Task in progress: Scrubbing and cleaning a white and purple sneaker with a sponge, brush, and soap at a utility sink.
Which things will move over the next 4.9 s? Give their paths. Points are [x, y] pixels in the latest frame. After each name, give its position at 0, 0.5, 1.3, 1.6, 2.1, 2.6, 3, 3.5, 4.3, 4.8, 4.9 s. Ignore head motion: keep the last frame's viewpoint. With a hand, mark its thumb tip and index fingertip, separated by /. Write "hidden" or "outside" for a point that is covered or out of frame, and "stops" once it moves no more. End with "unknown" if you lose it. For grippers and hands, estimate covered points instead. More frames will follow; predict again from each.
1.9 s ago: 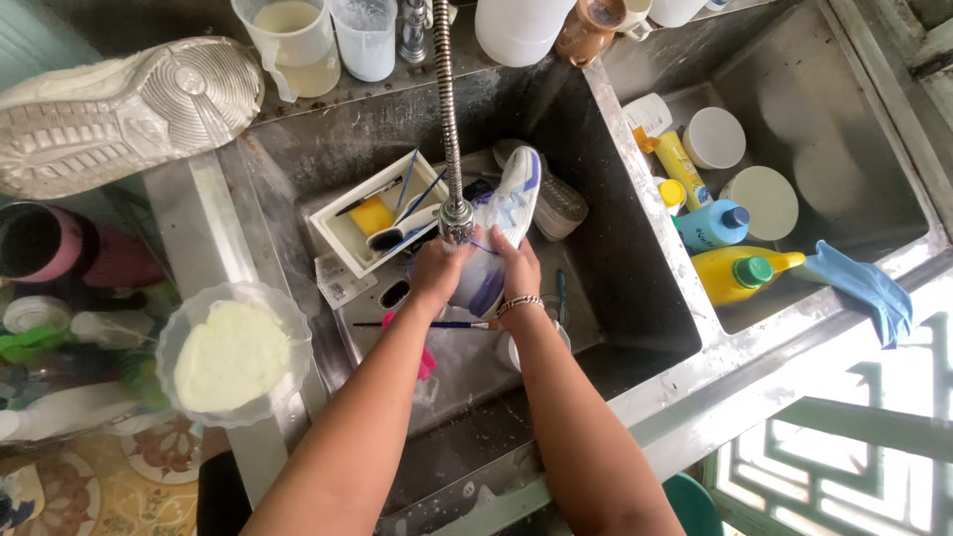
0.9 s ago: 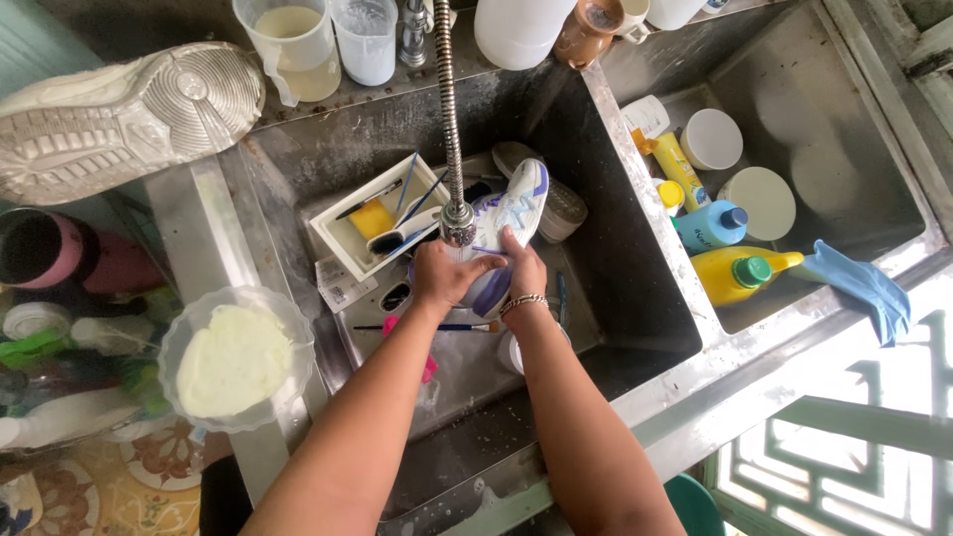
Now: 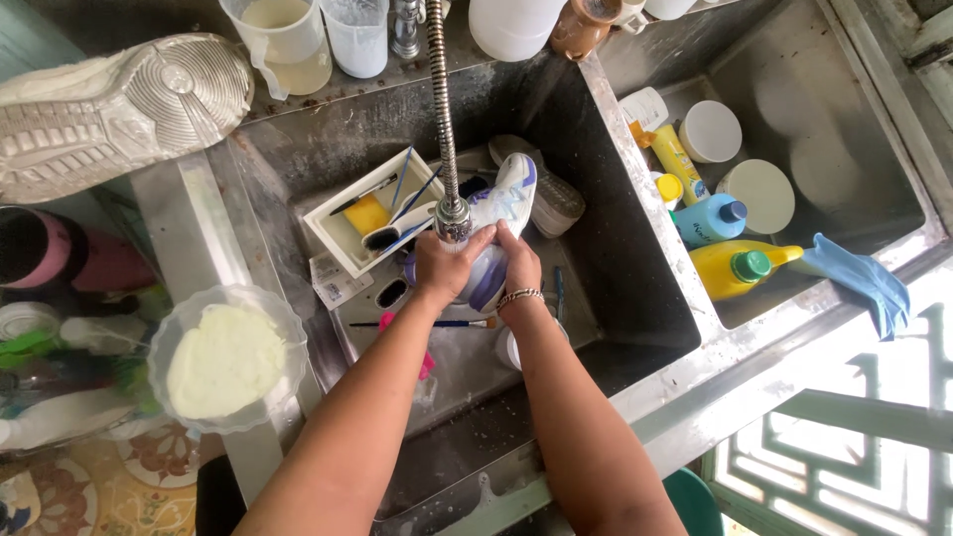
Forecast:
white and purple sneaker: [493, 228] [496, 226] [461, 239] [466, 241] [465, 238] [474, 234] [471, 231] [474, 228] [485, 231] [500, 228] [504, 226]
left hand: [491, 230]/[483, 235] [478, 226]/[475, 238] [479, 305]/[463, 307] [477, 315]/[453, 320] [406, 245]/[458, 237] [437, 230]/[464, 236] [429, 221]/[465, 227] [452, 235]/[466, 232] [406, 245]/[408, 241] [433, 231]/[445, 253] [440, 232]/[455, 240]
right hand: [506, 222]/[492, 227] [506, 222]/[495, 221] [484, 220]/[450, 242] [470, 242]/[475, 241] [475, 241]/[469, 237] [466, 244]/[475, 242] [455, 252]/[464, 242] [468, 245]/[469, 237] [484, 232]/[510, 237] [495, 228]/[537, 240] [498, 226]/[540, 238]

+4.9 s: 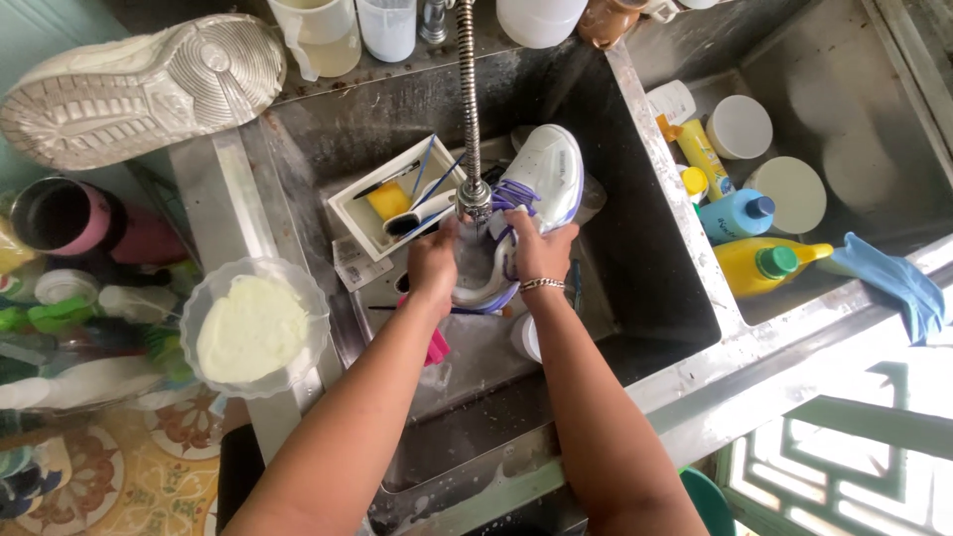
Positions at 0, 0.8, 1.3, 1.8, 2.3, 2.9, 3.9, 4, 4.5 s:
white and purple sneaker: [517, 213] [577, 185] [556, 246] [579, 199] [522, 218] [524, 210] [542, 206] [543, 207] [545, 198]
left hand: [453, 218]/[468, 227] [478, 261]/[485, 224] [477, 263]/[482, 256] [454, 252]/[446, 238] [461, 228]/[469, 238] [449, 217]/[469, 222] [464, 242]/[466, 217] [465, 242]/[466, 218] [453, 223]/[441, 202]
right hand: [510, 213]/[553, 227] [579, 202]/[616, 189] [544, 262]/[645, 231] [557, 239]/[610, 214] [522, 210]/[566, 215] [523, 207]/[560, 209] [547, 201]/[566, 217] [539, 198]/[566, 223] [522, 210]/[557, 221]

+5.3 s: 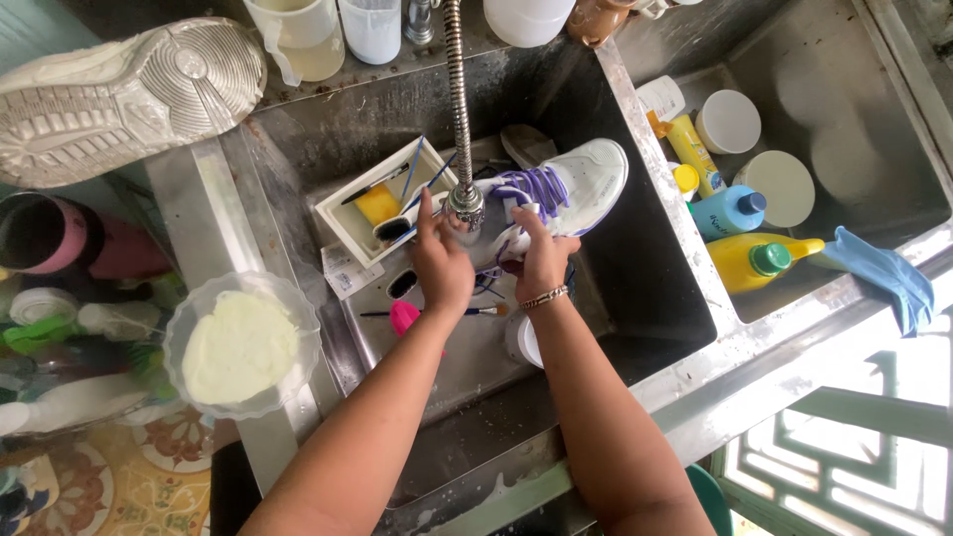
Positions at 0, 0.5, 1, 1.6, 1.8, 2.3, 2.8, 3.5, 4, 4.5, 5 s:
white and purple sneaker: [542, 198] [567, 199] [563, 198] [565, 198] [576, 192] [599, 191] [588, 189] [523, 195] [509, 188] [511, 186] [493, 203]
left hand: [449, 223]/[428, 191] [486, 227]/[489, 238] [481, 225]/[476, 242] [495, 230]/[489, 224] [505, 240]/[498, 226] [491, 232]/[498, 222] [479, 240]/[481, 234] [461, 228]/[451, 222] [446, 243]/[436, 221] [451, 228]/[433, 219] [495, 230]/[470, 240]
right hand: [517, 208]/[556, 218] [556, 203]/[591, 223] [546, 203]/[584, 222] [558, 200]/[593, 223] [567, 201]/[610, 212] [563, 222]/[679, 223] [534, 209]/[587, 210] [507, 209]/[556, 215] [494, 216]/[548, 194] [489, 215]/[543, 200] [492, 237]/[523, 212]

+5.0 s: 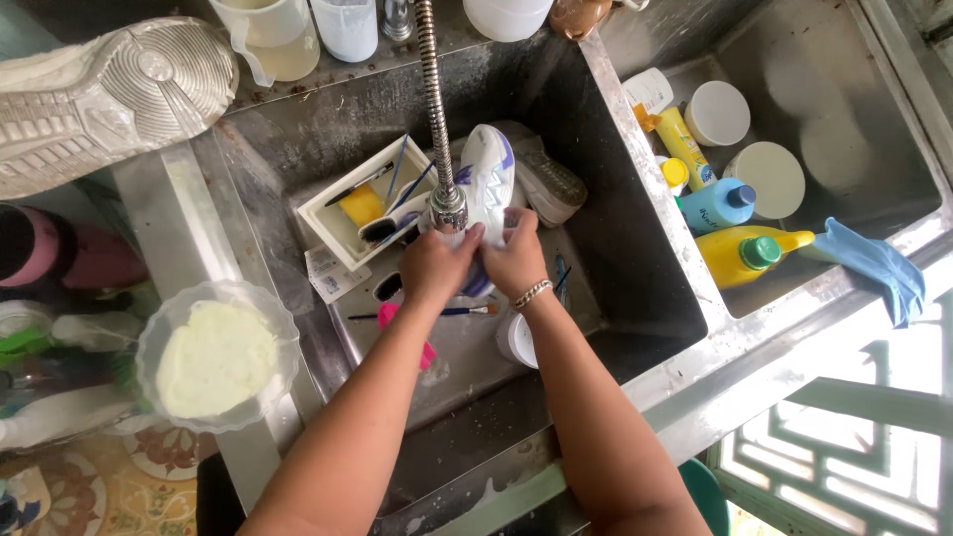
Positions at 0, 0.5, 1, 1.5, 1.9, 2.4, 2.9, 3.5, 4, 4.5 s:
white and purple sneaker: [479, 201] [476, 222] stops
left hand: [482, 229]/[458, 239] [481, 218]/[468, 245] [494, 221]/[477, 244] [472, 216]/[460, 248] [478, 215]/[463, 246] [480, 214]/[459, 253] [475, 214]/[469, 240] [491, 218]/[470, 250] [449, 222]/[457, 237] [445, 219]/[452, 241]
right hand: [480, 236]/[511, 209] [486, 221]/[491, 216] [498, 214]/[491, 215] [495, 214]/[484, 213] [498, 214]/[489, 216] [497, 215]/[489, 218] [496, 213]/[485, 213] [499, 216]/[488, 221] [494, 217]/[484, 210] [497, 220]/[491, 215]

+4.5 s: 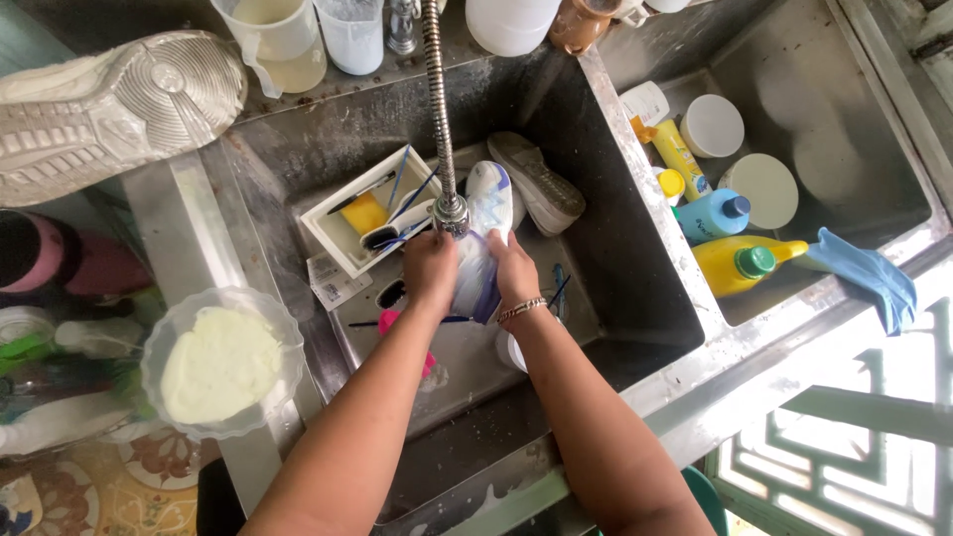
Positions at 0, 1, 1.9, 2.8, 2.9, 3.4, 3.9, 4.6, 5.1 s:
white and purple sneaker: [478, 238] [481, 236] [455, 265] [453, 257] [455, 253] [472, 247] [462, 273] [471, 254] [511, 209]
left hand: [446, 230]/[453, 251] [496, 232]/[473, 234] [499, 350]/[461, 330] [406, 257]/[417, 266] [406, 255]/[414, 261] [417, 247]/[431, 263] [453, 264]/[442, 258] [443, 285]/[460, 252] [445, 267]/[452, 264]
right hand: [497, 231]/[491, 227] [510, 232]/[486, 243] [465, 241]/[462, 256] [446, 256]/[446, 236] [441, 268]/[445, 254] [467, 271]/[475, 257] [457, 292]/[465, 284] [463, 274]/[468, 267] [508, 244]/[567, 225]

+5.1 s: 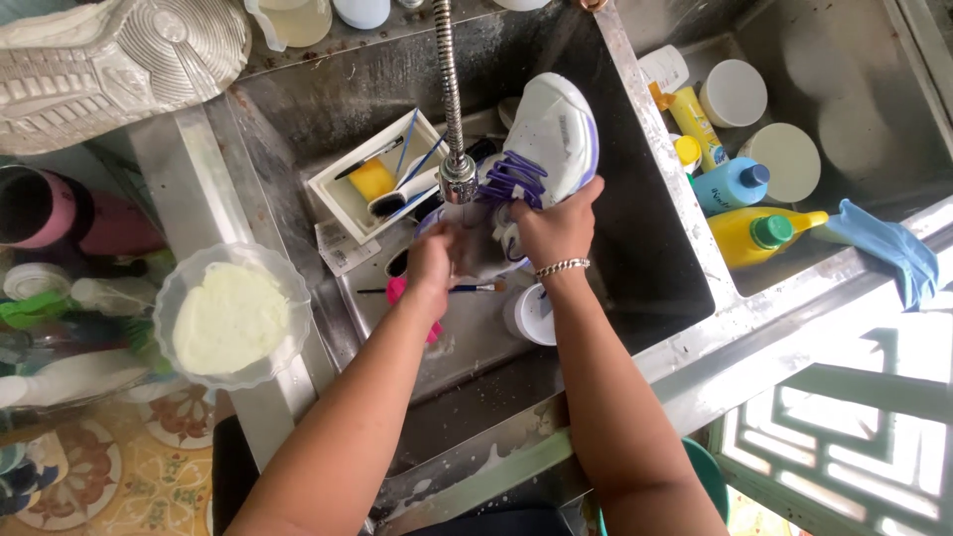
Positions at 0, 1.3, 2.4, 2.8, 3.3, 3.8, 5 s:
white and purple sneaker: [521, 171] [520, 333] [658, 458] [649, 427] hidden hidden hidden
white and purple sneaker: hidden [482, 210] [482, 210] [482, 210] [482, 210] [465, 200] [411, 313]
left hand: [453, 231]/[461, 229] [439, 262]/[454, 242] [284, 202]/[300, 190] [348, 175]/[349, 141] [386, 2]/outside outside [403, 316]/[423, 318]
right hand: [518, 205]/[578, 186] [539, 434]/[562, 355] [635, 482]/[672, 488] [663, 434]/[653, 431] [794, 392]/[822, 395] [414, 250]/[446, 220] [445, 334]/[439, 343]

